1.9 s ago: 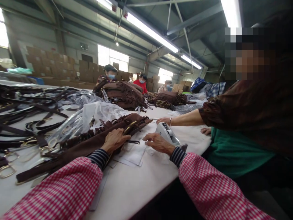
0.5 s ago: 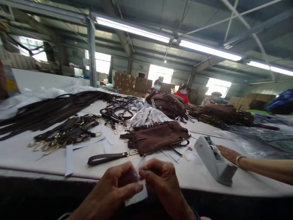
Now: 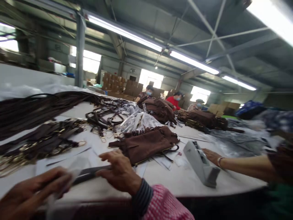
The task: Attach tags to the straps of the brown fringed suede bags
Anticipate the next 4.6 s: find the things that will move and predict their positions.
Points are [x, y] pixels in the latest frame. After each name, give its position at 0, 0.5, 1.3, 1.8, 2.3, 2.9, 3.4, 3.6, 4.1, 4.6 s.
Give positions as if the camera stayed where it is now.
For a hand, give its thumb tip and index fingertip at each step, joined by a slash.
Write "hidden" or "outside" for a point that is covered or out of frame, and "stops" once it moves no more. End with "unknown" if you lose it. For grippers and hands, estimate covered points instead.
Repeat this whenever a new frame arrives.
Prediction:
brown wrist strap with gold clasp: [92, 172] [88, 176] [91, 166] [93, 165] [89, 174] [89, 177] [99, 173] [103, 170] [109, 172] [114, 167]
long clear plastic sleeve: hidden hidden [30, 203] [18, 218] outside [79, 181] [94, 179] [97, 176] [107, 175] [115, 170]
right hand: [93, 176]/[97, 161] [90, 173]/[94, 173] [89, 165]/[93, 172] [93, 164]/[94, 170] [89, 172]/[91, 177] [88, 176]/[91, 169] [101, 172]/[99, 161] [111, 169]/[107, 159] [126, 166]/[124, 165] [127, 165]/[127, 165]

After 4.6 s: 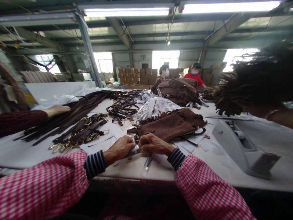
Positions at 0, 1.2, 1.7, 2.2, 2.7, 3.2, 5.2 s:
brown wrist strap with gold clasp: [133, 152] [119, 153] [129, 152] [130, 150] [132, 151] [133, 147] hidden
long clear plastic sleeve: [130, 154] [114, 156] [128, 153] [129, 151] [131, 152] hidden hidden
left hand: [136, 145]/[133, 151] [132, 148]/[128, 148] [130, 147]/[128, 152] [129, 146]/[129, 151] [132, 147]/[132, 152] [128, 149]/[131, 153] unknown
right hand: [141, 150]/[141, 150] [135, 151]/[136, 152] [135, 152]/[134, 151] [135, 151]/[134, 151] [136, 150]/[136, 151] [137, 150]/[136, 151] [264, 148]/[265, 149]

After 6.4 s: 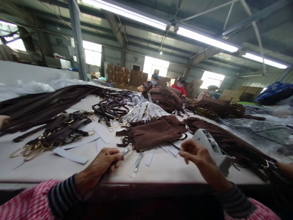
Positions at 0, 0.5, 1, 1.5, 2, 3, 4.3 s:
brown wrist strap with gold clasp: [120, 156] [121, 156] [110, 162] [120, 156] [120, 157] [109, 171] [118, 149]
long clear plastic sleeve: [120, 156] [121, 156] [110, 162] [121, 155] [121, 155] [109, 171] [118, 149]
piece of clear tape: [180, 150] [127, 147] [127, 148] [125, 149] [124, 151] hidden hidden
left hand: [128, 152]/[124, 160] [126, 153]/[123, 161] [124, 150]/[121, 158] [127, 153]/[123, 161] [127, 153]/[121, 164] [124, 151]/[122, 156] [123, 147]/[120, 155]
right hand: [180, 154]/[185, 150] [128, 150]/[130, 139] [130, 144]/[129, 141] [129, 149]/[131, 152] [122, 149]/[128, 155] [121, 153]/[124, 156] [121, 146]/[116, 133]

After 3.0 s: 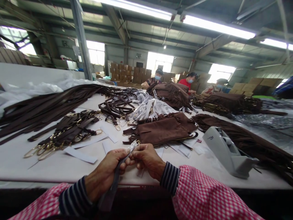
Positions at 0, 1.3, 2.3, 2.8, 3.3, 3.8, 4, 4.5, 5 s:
brown fringed suede bag: [165, 129] [165, 129] [165, 129] [159, 133] [161, 127] [177, 74] [181, 56] [177, 81] [177, 81]
brown wrist strap with gold clasp: [118, 171] [126, 149] [118, 156] [133, 157] hidden hidden hidden hidden hidden
long clear plastic sleeve: [118, 171] [126, 149] [118, 156] [133, 157] hidden hidden hidden hidden hidden
brown fringed suede bag: hidden hidden hidden hidden hidden [182, 121] [182, 121] [177, 123] [189, 120]
left hand: [132, 151]/[131, 157] [131, 147]/[128, 155] [132, 145]/[129, 154] [142, 137]/[132, 141] [144, 124]/[135, 125] [165, 47]/[165, 62] [167, 49]/[162, 54] [168, 120]/[165, 120] [195, 113]/[193, 112]
right hand: [130, 154]/[133, 156] [129, 146]/[123, 133] [135, 154]/[127, 150] [183, 129]/[186, 127] [189, 123]/[191, 122] unknown

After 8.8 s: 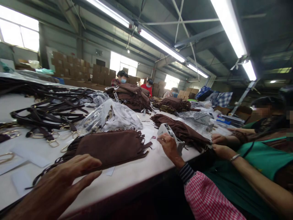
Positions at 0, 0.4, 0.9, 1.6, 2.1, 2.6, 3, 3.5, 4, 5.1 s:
small clear plastic sleeve: [156, 141] [108, 196] outside outside outside [12, 218] [26, 211] [51, 191] [62, 188] [66, 183]
right hand: [158, 139]/[157, 141] [111, 175]/[112, 177] outside [51, 193]/[45, 200] [45, 200]/[50, 199] [51, 198]/[49, 201] [53, 197]/[50, 202] [69, 185]/[60, 176] [87, 174]/[82, 175] [68, 189]/[71, 182]

